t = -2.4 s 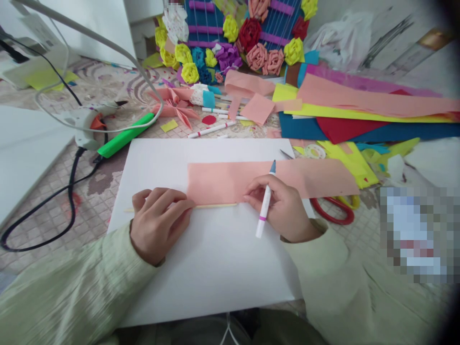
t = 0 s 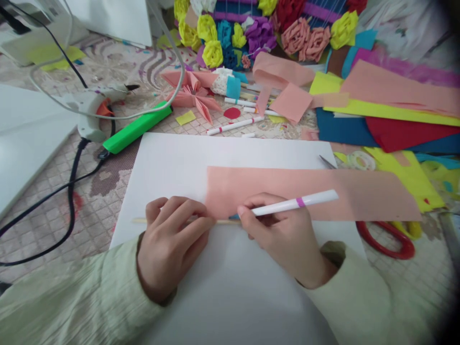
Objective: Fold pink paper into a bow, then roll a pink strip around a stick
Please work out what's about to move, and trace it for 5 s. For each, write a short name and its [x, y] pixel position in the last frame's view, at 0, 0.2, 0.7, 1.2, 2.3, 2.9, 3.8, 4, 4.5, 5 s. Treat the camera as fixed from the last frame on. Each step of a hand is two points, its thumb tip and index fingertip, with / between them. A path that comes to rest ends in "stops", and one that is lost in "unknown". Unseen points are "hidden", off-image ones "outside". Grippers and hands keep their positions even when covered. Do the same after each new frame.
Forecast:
long pink paper strip: [309, 187] [309, 187] [309, 187] [309, 187] [309, 187] [311, 200] [280, 212] [208, 237] [179, 247] [164, 224]
thin wooden stick: [194, 221] [195, 221] [195, 222] [195, 222] [221, 241] [211, 310] [125, 303] [120, 301] hidden [257, 318]
white marker with blue tip and magenta band: [285, 205] [285, 205] [289, 205] [285, 207] outside [364, 225] [350, 261] [305, 305] outside outside
left hand: [209, 224]/[216, 227] [208, 223]/[216, 226] [208, 226]/[217, 225] [208, 225]/[222, 221] [212, 248]/[229, 248] [196, 314]/[219, 312] [117, 307]/[132, 308] [114, 302]/[125, 308] unknown
right hand: [242, 212]/[242, 221] [243, 211]/[243, 220] [245, 211]/[244, 219] [242, 213]/[241, 221] [419, 228]/[402, 232] [346, 217]/[354, 198] [328, 254]/[328, 223] [294, 295]/[286, 258] [324, 327]/[309, 288] [419, 342]/[394, 291]

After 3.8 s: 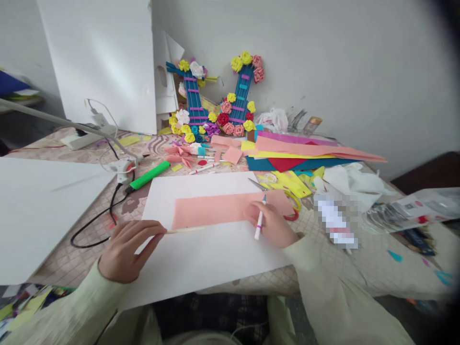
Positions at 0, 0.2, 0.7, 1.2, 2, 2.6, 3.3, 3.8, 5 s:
long pink paper strip: [233, 208] [194, 229] [177, 235] [167, 226] stops
thin wooden stick: [162, 233] [161, 231] [166, 227] [209, 219] [214, 211] stops
white marker with blue tip and magenta band: [260, 218] [239, 236] [251, 244] [281, 236] [258, 196] [258, 197] [258, 197] [258, 197] [258, 192]
left hand: [158, 237]/[166, 232] [157, 234]/[164, 230] [162, 232]/[169, 228] [212, 218]/[213, 221] [215, 213]/[219, 213] stops
right hand: [251, 218]/[249, 204] [234, 233]/[228, 218] [245, 239]/[234, 221] [266, 226]/[259, 213] [249, 188]/[246, 187] [248, 191]/[246, 189] [248, 191]/[245, 190] [247, 191]/[245, 190] [244, 192]/[240, 192]

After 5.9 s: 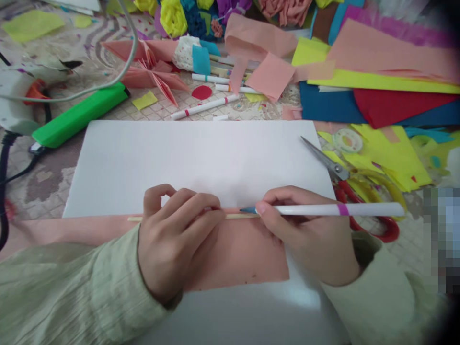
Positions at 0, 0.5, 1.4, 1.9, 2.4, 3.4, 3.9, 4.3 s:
long pink paper strip: [128, 226] [128, 226] [128, 226] [128, 226] [128, 226] [171, 253] [176, 252] [177, 253]
thin wooden stick: [206, 217] [206, 216] [206, 217] [204, 217] [212, 220] [178, 220] [188, 215] [189, 213]
white marker with blue tip and magenta band: [321, 209] [320, 208] [320, 207] [349, 198] [402, 202] [322, 238] [328, 240] [328, 240]
left hand: [218, 214]/[231, 222] [219, 214]/[231, 220] [219, 215]/[229, 222] [217, 215]/[229, 222] [212, 219]/[224, 223] [190, 224]/[198, 222] [191, 219]/[203, 216] [196, 215]/[208, 214]
right hand: [258, 208]/[263, 211] [259, 206]/[262, 211] [259, 206]/[261, 210] [307, 181]/[310, 190] [329, 176]/[327, 182] [294, 240]/[287, 207] [298, 240]/[292, 208] [297, 239]/[292, 207]

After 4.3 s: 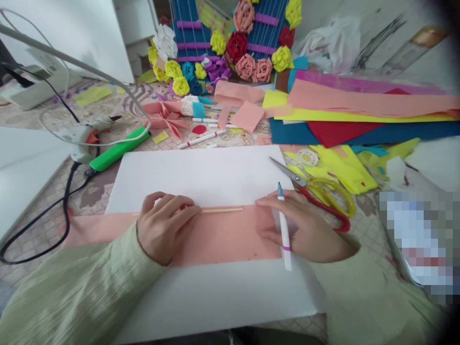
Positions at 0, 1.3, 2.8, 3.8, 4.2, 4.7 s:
long pink paper strip: [180, 243] [178, 246] [178, 246] [178, 246] [171, 251] [181, 239]
thin wooden stick: [188, 211] [189, 211] [187, 210] [186, 210] [182, 228] [173, 217]
white marker with blue tip and magenta band: [284, 227] [294, 224] [253, 195] [296, 179] [284, 257] [292, 248]
left hand: [193, 212]/[201, 212] [195, 212]/[202, 213] [196, 210]/[202, 214] [193, 210]/[200, 214] [187, 227]/[196, 230] [181, 221]/[186, 220]
right hand: [266, 230]/[259, 206] [274, 220]/[267, 195] [221, 202]/[223, 207] [275, 170]/[271, 167] [265, 246]/[263, 226] [271, 240]/[272, 219]

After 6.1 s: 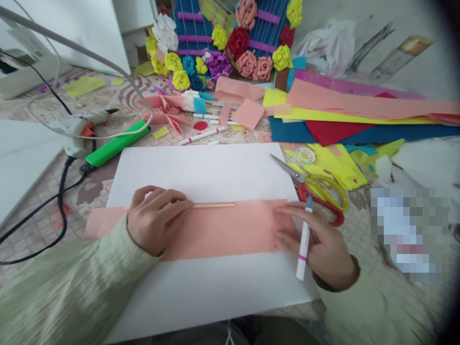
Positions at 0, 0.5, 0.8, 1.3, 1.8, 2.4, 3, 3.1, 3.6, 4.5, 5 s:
long pink paper strip: [194, 230] [190, 231] [190, 231] [190, 231] [190, 231] [190, 231] [190, 231] [190, 231] [191, 230] [211, 229] [211, 230]
thin wooden stick: [181, 206] [181, 206] [179, 206] [178, 205] [177, 205] [177, 205] [177, 205] [177, 205] [179, 207] [170, 205] [169, 205]
white marker with blue tip and magenta band: [305, 240] [379, 238] [322, 175] [242, 188] [242, 189] [241, 188] [253, 179] [269, 175] [302, 263] [318, 255] [320, 253]
left hand: [185, 207]/[193, 208] [185, 206]/[193, 208] [185, 206]/[193, 209] [182, 206]/[192, 209] [183, 206]/[194, 208] [184, 205]/[194, 208] [184, 205]/[193, 209] [183, 205]/[193, 209] [185, 208]/[194, 208] [171, 209]/[182, 207] [170, 209]/[181, 207]
right hand: [280, 232]/[281, 212] [335, 206]/[313, 190] [271, 172]/[254, 173] [212, 198]/[216, 199] [212, 198]/[215, 201] [212, 197]/[215, 201] [222, 184]/[226, 188] [236, 178]/[239, 181] [284, 241]/[277, 222] [293, 237]/[292, 215] [294, 237]/[293, 214]

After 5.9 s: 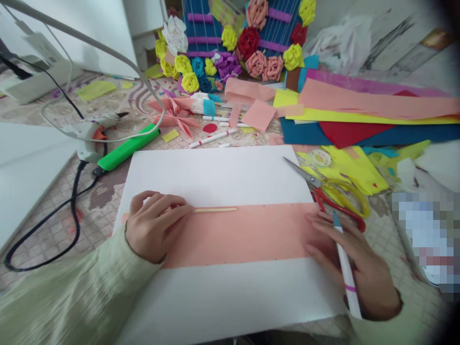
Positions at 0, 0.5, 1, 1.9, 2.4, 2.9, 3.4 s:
white marker with blue tip and magenta band: [345, 265] [346, 264] [345, 263] [383, 206] [252, 187] [241, 194] [241, 193]
right hand: [311, 245]/[311, 224] [312, 246]/[312, 223] [311, 244]/[312, 222] [322, 197]/[302, 178] [216, 191]/[222, 192] [214, 202]/[218, 205] [213, 201]/[217, 204]

